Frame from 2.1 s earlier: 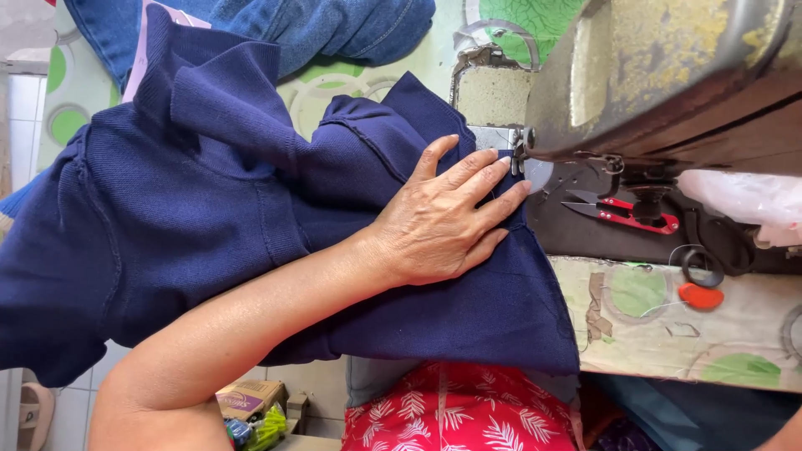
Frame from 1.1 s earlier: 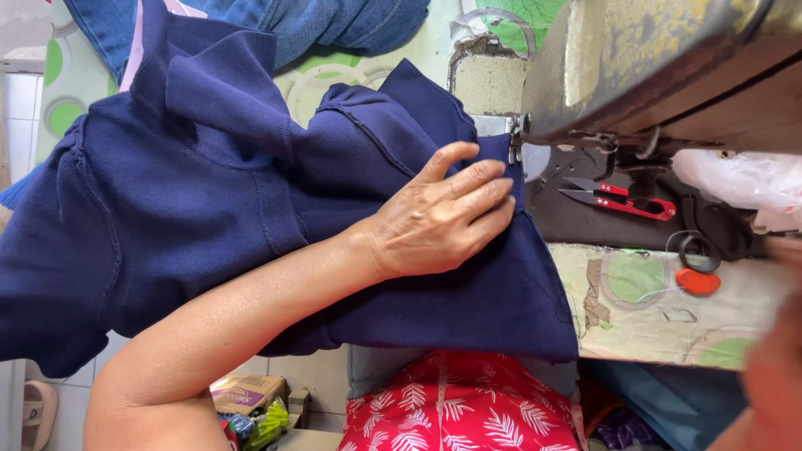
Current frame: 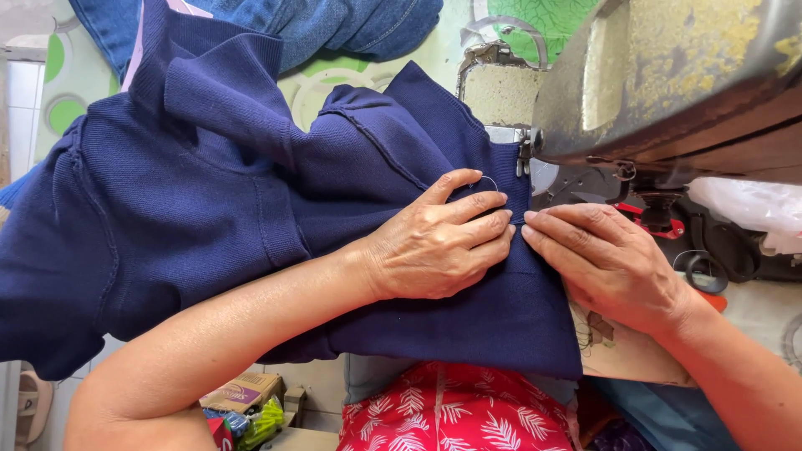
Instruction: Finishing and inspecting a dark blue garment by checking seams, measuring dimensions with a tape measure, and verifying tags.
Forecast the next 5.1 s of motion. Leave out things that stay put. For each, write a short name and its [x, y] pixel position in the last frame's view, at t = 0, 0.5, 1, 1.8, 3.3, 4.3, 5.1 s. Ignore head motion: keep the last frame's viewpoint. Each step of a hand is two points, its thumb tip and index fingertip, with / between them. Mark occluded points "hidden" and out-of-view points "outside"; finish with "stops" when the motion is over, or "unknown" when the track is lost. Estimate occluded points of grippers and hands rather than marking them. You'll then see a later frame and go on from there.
dark blue knit garment: [282, 200] [281, 193] [280, 184] [286, 185] [289, 187] [304, 195] [287, 240]
left hand: [502, 246]/[508, 234] [500, 231]/[508, 219] [500, 213]/[506, 200] [514, 199]/[501, 201] [505, 222]/[512, 204] [348, 299]/[276, 247] [38, 22]/outside
right hand: [553, 249]/[528, 231] [552, 237]/[527, 213] [548, 229]/[525, 199] [554, 227]/[527, 193] [549, 233]/[528, 203] [556, 264]/[533, 222] [526, 312]/[505, 288]

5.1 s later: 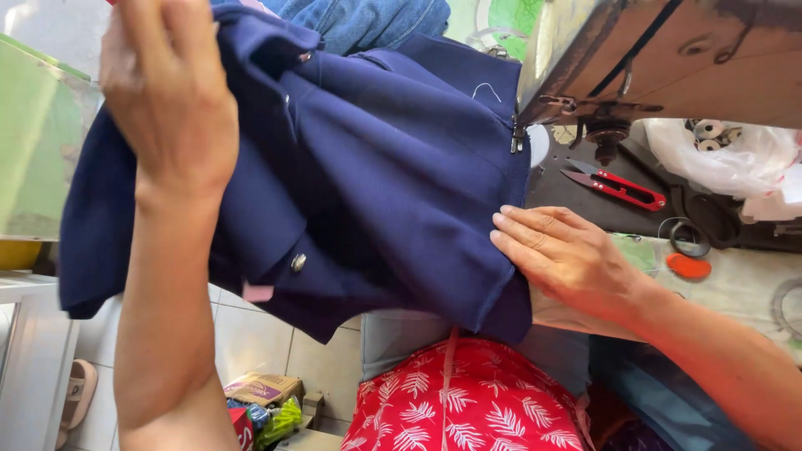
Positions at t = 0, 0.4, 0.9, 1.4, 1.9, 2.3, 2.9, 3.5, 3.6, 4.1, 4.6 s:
dark blue knit garment: [320, 169] [319, 173] [300, 181] [317, 174] [316, 177] [316, 180] [314, 171] [314, 167] [315, 168] [315, 165] [315, 158]
left hand: [184, 5]/outside [559, 337]/[488, 300] [438, 240]/[443, 237] [530, 368]/[505, 341] [500, 278]/[500, 292] [498, 312]/[528, 188] [502, 294]/[520, 216] [494, 301]/[514, 236] [494, 301]/[514, 234] [496, 285]/[513, 221] [498, 263]/[513, 201]
right hand: [515, 258]/[497, 238] [538, 221]/[516, 214] [496, 277]/[489, 225] [514, 439]/[512, 442] [507, 198]/[520, 198] [527, 408]/[527, 394] [541, 206]/[516, 181] [545, 216]/[517, 197] [545, 216]/[517, 197] [542, 208]/[514, 186] [552, 200]/[517, 178]

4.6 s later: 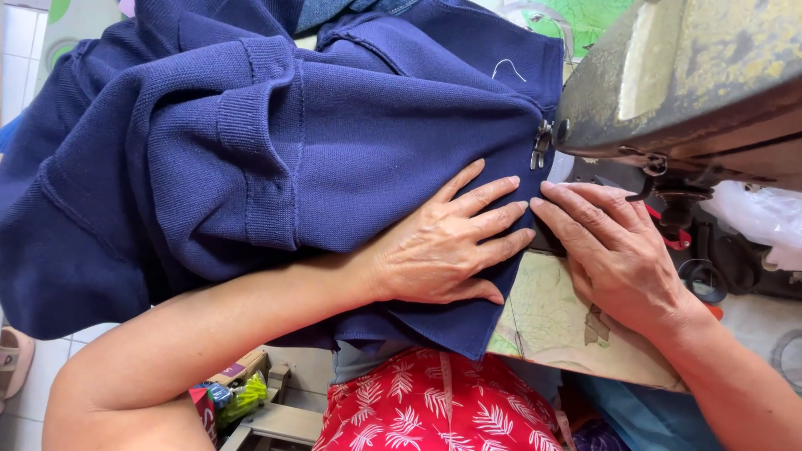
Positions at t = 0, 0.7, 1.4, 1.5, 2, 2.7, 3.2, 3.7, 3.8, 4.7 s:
dark blue knit garment: [288, 157] [294, 158] [293, 184] [291, 185] [287, 183] [292, 182] [296, 160] [292, 152] [292, 153] [291, 142]
left hand: [504, 301]/[529, 232] [515, 277]/[541, 206] [500, 335]/[504, 312] [499, 339]/[506, 310] [499, 347]/[496, 329] [507, 311]/[488, 319] [504, 307]/[527, 271] [507, 299]/[521, 264] [508, 295]/[522, 262] [518, 258]/[530, 219]
right hand: [572, 233]/[537, 204] [579, 211]/[545, 178] [548, 270]/[516, 254] [528, 299]/[505, 279] [509, 338]/[509, 313] [523, 353]/[510, 338] [560, 255]/[531, 228] [557, 254]/[532, 229] [557, 252]/[532, 226] [567, 230]/[536, 204]

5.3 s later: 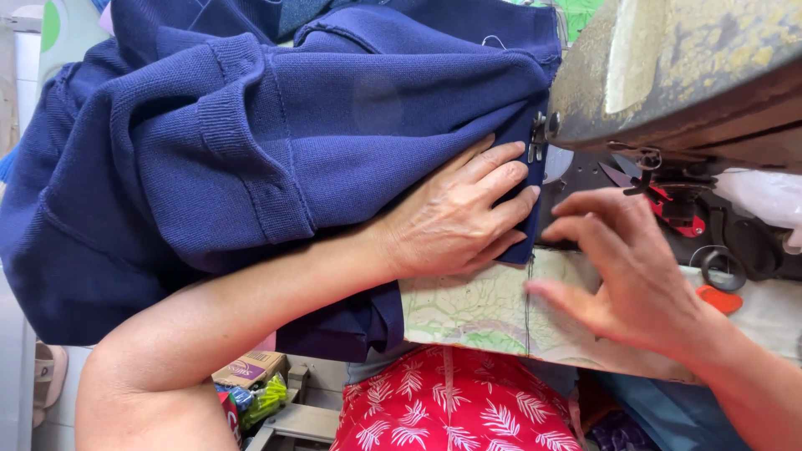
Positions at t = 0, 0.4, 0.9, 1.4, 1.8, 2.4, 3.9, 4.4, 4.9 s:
dark blue knit garment: [282, 150] [283, 152] [285, 153] [284, 148] [285, 145] [288, 137] [277, 131] [276, 135] [269, 147]
left hand: [525, 232]/[534, 194] [515, 246]/[531, 231] [511, 254]/[506, 256] [513, 238]/[508, 239] [516, 222]/[513, 219] [526, 194]/[517, 193] [531, 139]/[522, 141] [532, 142]/[520, 143] [528, 117]/[526, 120]
right hand: [529, 291]/[545, 233] [548, 419]/[533, 410] [552, 281]/[528, 255] [555, 267]/[528, 241] [559, 243]/[530, 221] [569, 220]/[536, 195] unknown

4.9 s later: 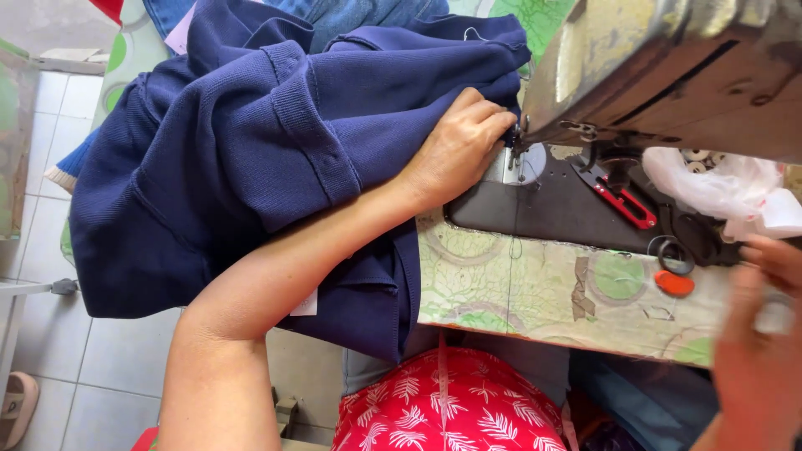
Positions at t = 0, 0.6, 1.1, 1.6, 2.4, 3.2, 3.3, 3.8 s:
dark blue knit garment: [294, 150] [283, 159] [298, 181] [297, 185] [289, 182] [267, 172] [269, 172] [285, 174]
red thread snips: [617, 198] [631, 186] [493, 284] [489, 287] [563, 268] stops
left hand: [507, 130]/[505, 132] [414, 214]/[424, 222] [455, 306]/[452, 293] [458, 308]/[451, 303] [332, 262]/[336, 257] [84, 236]/[105, 237] [83, 240]/[104, 241] [333, 299]/[327, 276]
right hand: [724, 259]/[726, 236] [641, 190]/[638, 183] [492, 288]/[501, 271] [489, 292]/[488, 281] [541, 255]/[553, 217] [473, 225]/[472, 206] [484, 219]/[481, 204] [483, 204]/[489, 221]

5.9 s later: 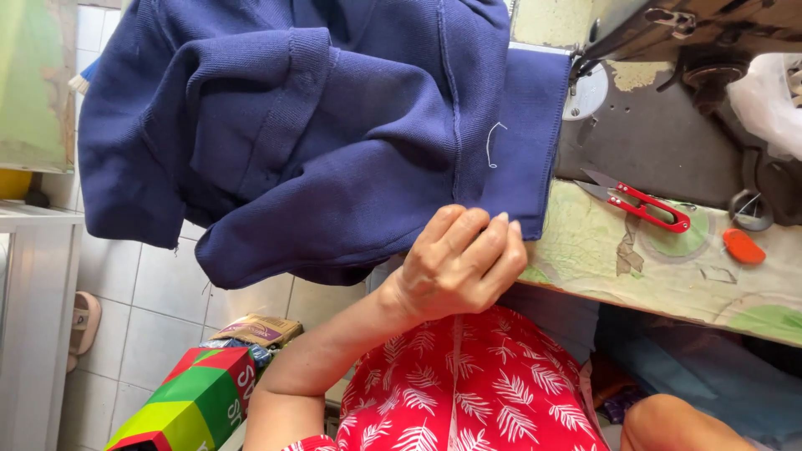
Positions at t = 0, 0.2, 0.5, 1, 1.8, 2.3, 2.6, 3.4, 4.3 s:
red thread snips: [637, 204] [637, 204] [637, 204] [637, 204] [525, 265] [541, 274] [567, 261] [545, 264] [609, 200]
left hand: [521, 227]/[513, 235] [508, 233]/[503, 245] [508, 233]/[500, 245] [516, 283]/[518, 280] [501, 291]/[510, 287] [514, 304]/[516, 300] [526, 333]/[511, 322] [512, 247]/[509, 243] [390, 321]/[391, 321]

